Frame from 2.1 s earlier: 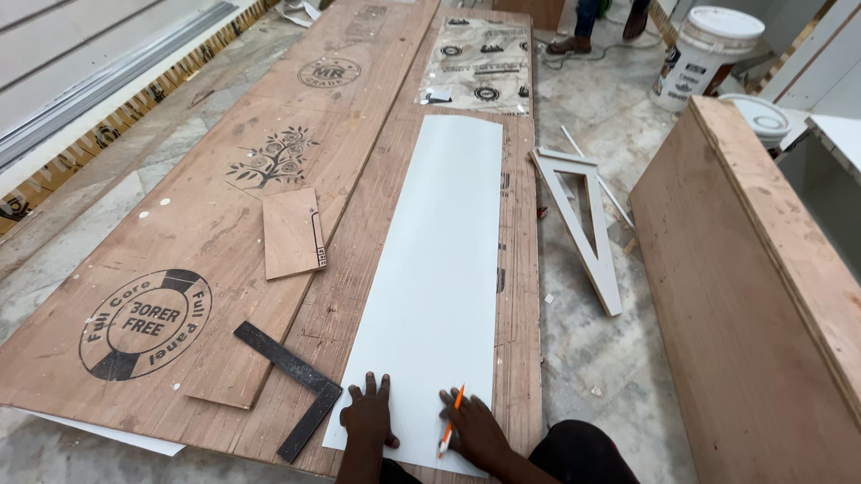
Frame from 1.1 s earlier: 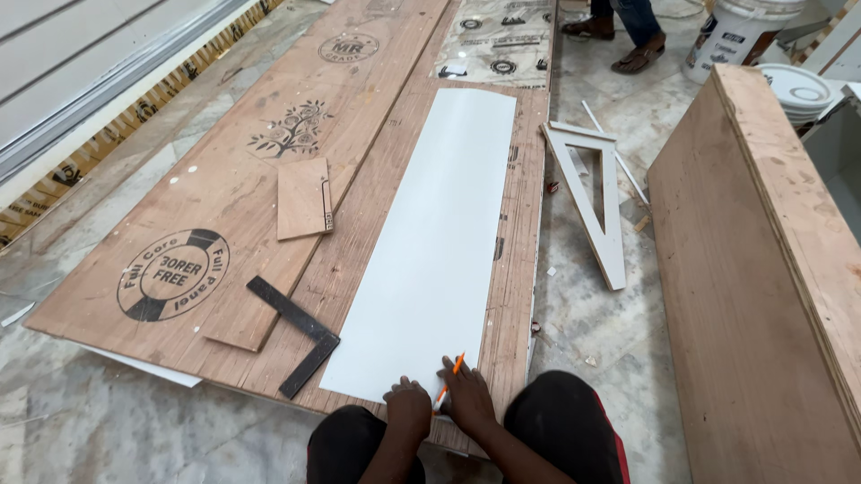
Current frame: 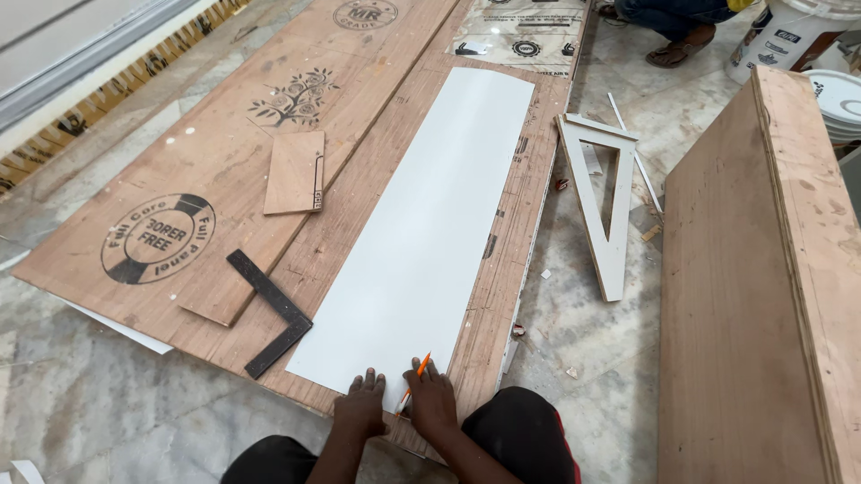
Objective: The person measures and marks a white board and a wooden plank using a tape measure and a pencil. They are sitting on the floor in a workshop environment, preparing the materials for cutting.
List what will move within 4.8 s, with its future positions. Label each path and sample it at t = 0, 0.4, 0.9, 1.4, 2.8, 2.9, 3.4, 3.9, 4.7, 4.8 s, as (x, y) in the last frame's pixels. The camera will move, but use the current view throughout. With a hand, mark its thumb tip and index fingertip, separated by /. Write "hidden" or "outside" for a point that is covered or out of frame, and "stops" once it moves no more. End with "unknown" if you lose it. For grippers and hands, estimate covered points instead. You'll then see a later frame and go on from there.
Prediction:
orange and white pencil: (416, 378) (411, 395) (405, 382) (404, 381) (426, 370) (422, 371) (422, 370) (421, 371) (411, 373) (413, 376)
left hand: (385, 434)/(381, 374) (396, 431)/(379, 377) (391, 410)/(379, 375) (391, 402)/(384, 372) (391, 390)/(392, 393) (392, 391)/(392, 394) (395, 397)/(392, 396) (394, 394)/(392, 396) (380, 398)/(375, 397) (379, 397)/(376, 397)
right hand: (408, 408)/(408, 377) (413, 399)/(408, 380) (407, 400)/(402, 385) (405, 402)/(405, 385) (422, 363)/(419, 356) (416, 365)/(416, 360) (411, 368)/(407, 363) (409, 367)/(409, 363) (392, 379)/(399, 369) (394, 379)/(403, 366)

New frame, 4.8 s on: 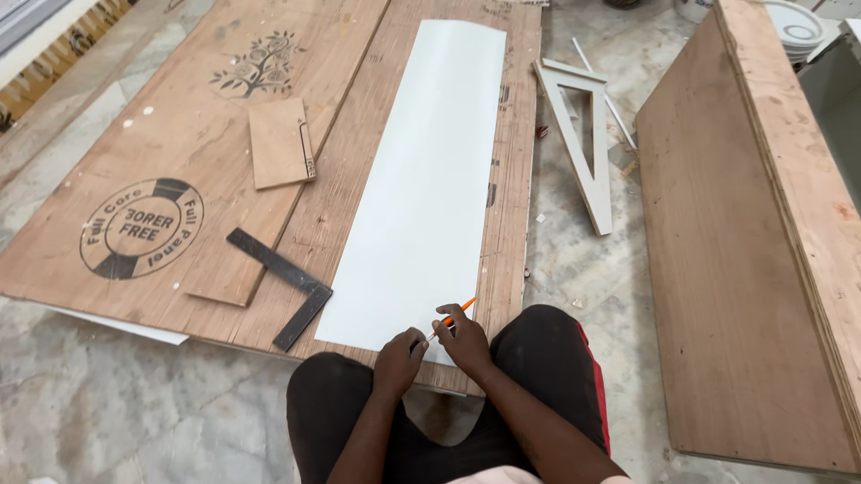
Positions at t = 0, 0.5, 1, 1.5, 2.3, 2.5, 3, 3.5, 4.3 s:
orange and white pencil: (453, 319) (477, 236) (698, 240) (490, 288) (553, 259) (527, 274) (513, 285) stops
left hand: (426, 342)/(421, 342) (431, 352)/(423, 327) (435, 357)/(419, 339) stops
right hand: (436, 323)/(441, 312) (474, 245)/(484, 237) (683, 229)/(686, 245) (482, 278)/(486, 276) (542, 245)/(533, 250) (516, 261)/(512, 264) (500, 270)/(504, 272) stops

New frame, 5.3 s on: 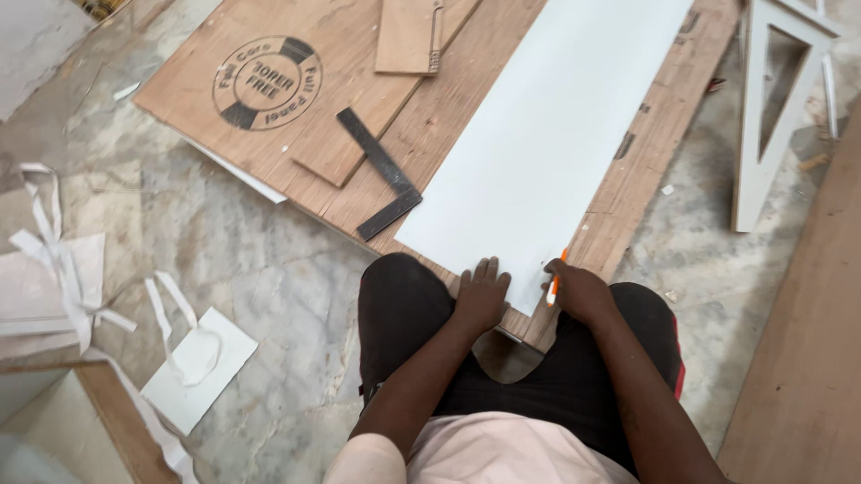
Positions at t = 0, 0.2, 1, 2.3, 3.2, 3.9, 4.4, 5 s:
orange and white pencil: (557, 276) (555, 276) (516, 287) (517, 284) (535, 267) (545, 263) (529, 260) (517, 247)
blue and white tape measure: hidden hidden hidden hidden hidden (538, 57) (538, 57) (499, 133)
left hand: (507, 305)/(506, 275) (507, 308)/(504, 276) (505, 290)/(500, 282) (502, 292)/(505, 284) (505, 285)/(504, 265) (502, 271)/(488, 242) (479, 190)/(461, 153) (501, 155)/(489, 126)
right hand: (544, 285)/(550, 271) (542, 286)/(549, 272) (520, 296)/(513, 273) (519, 290)/(514, 266) (527, 268)/(535, 254) (529, 268)/(548, 248) (532, 271)/(531, 247) (516, 266)/(520, 240)

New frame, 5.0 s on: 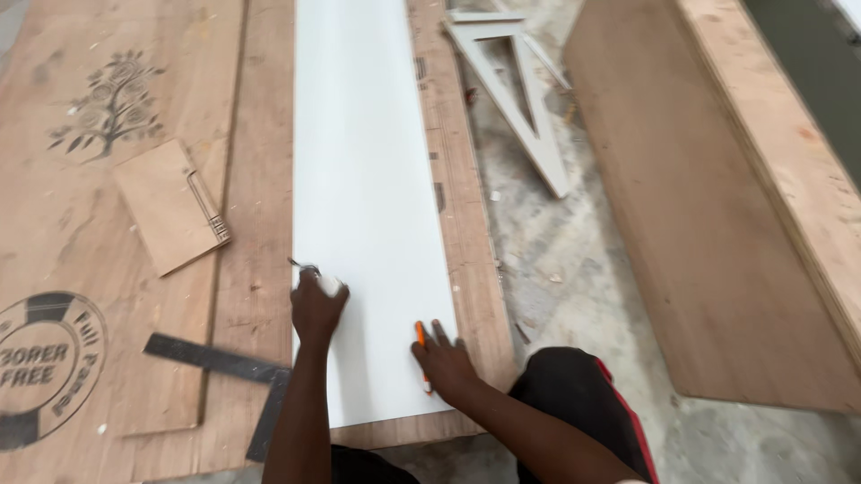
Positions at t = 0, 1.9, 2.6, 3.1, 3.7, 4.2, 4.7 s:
orange and white pencil: (422, 355) outside outside outside hidden hidden outside
blue and white tape measure: (327, 285) outside outside outside outside outside outside
left hand: (345, 290)/(314, 272) (613, 241)/(620, 227) (823, 138)/(817, 121) (751, 240)/(714, 211) (664, 344)/(628, 309) (677, 358)/(646, 321) outside
right hand: (436, 373)/(420, 347) outside outside outside outside outside outside

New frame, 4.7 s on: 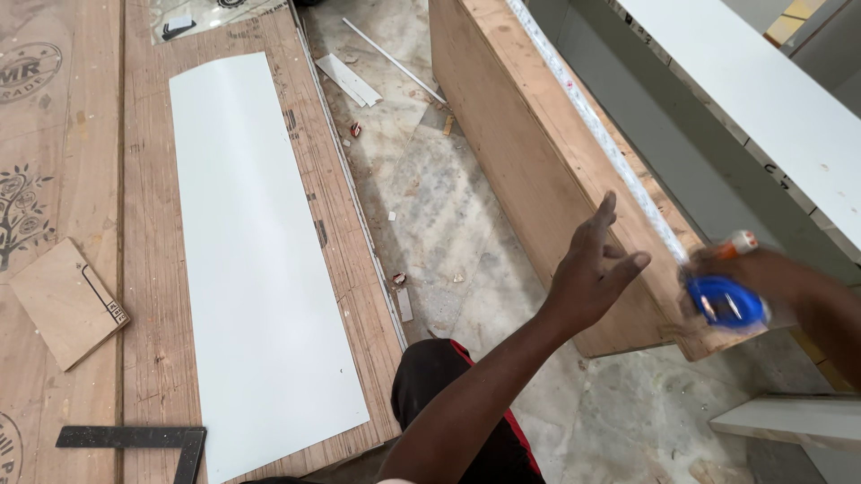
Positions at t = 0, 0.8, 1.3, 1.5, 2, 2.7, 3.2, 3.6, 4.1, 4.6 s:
orange and white pencil: (733, 246) (639, 149) (647, 151) (650, 149) (760, 261) (798, 398) (796, 391) stops
blue and white tape measure: (727, 302) (636, 198) (649, 201) (654, 199) (769, 313) (807, 445) (804, 441) (808, 446) (797, 435) (800, 440)
left hand: (642, 259)/(601, 200) (593, 306)/(581, 263) (594, 309)/(584, 268) (594, 312)/(586, 272) (631, 320)/(640, 273) (698, 364)/(727, 309) (691, 360)/(720, 317) (694, 368)/(720, 312) (693, 359)/(706, 300) (690, 362)/(707, 303)
right hand: (690, 262)/(685, 275) (617, 174)/(614, 189) (631, 179)/(627, 189) (636, 179)/(635, 190) (742, 265)/(750, 283) (770, 394)/(767, 417) (765, 389)/(760, 411) (761, 396)/(754, 410) (747, 384)/(750, 409) (751, 385)/(748, 407)

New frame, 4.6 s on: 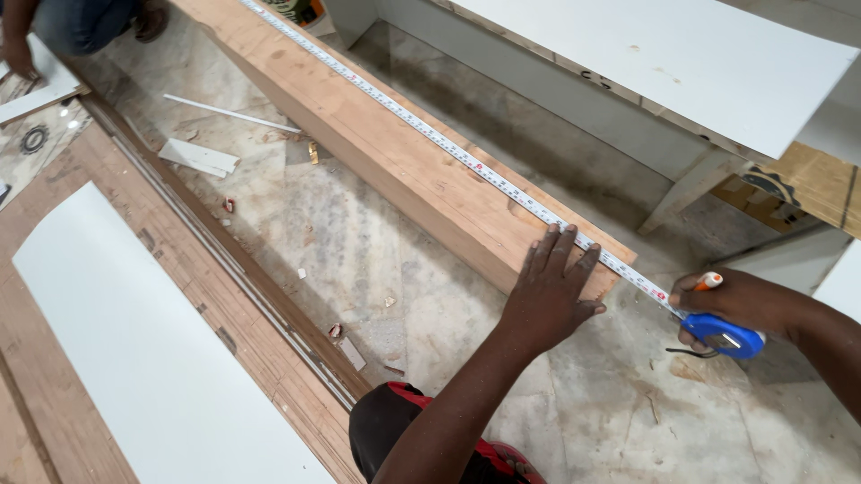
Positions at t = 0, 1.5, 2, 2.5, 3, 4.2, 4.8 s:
orange and white pencil: (706, 282) (702, 285) (702, 282) (694, 277) (695, 282) (678, 306) (677, 310)
blue and white tape measure: (722, 336) (727, 338) (726, 337) (710, 326) (712, 331) (696, 356) (693, 358)
left hand: (604, 309)/(593, 245) (599, 323)/(620, 263) (596, 322)/(615, 260) (596, 307)/(591, 247) (590, 303)/(585, 249) (582, 317)/(577, 263) (581, 313)/(574, 267)
right hand: (667, 297)/(674, 317) (676, 303)/(679, 320) (678, 302)/(678, 318) (658, 286)/(669, 301) (656, 292)/(672, 311) (647, 326)/(653, 343) (642, 328)/(648, 351)

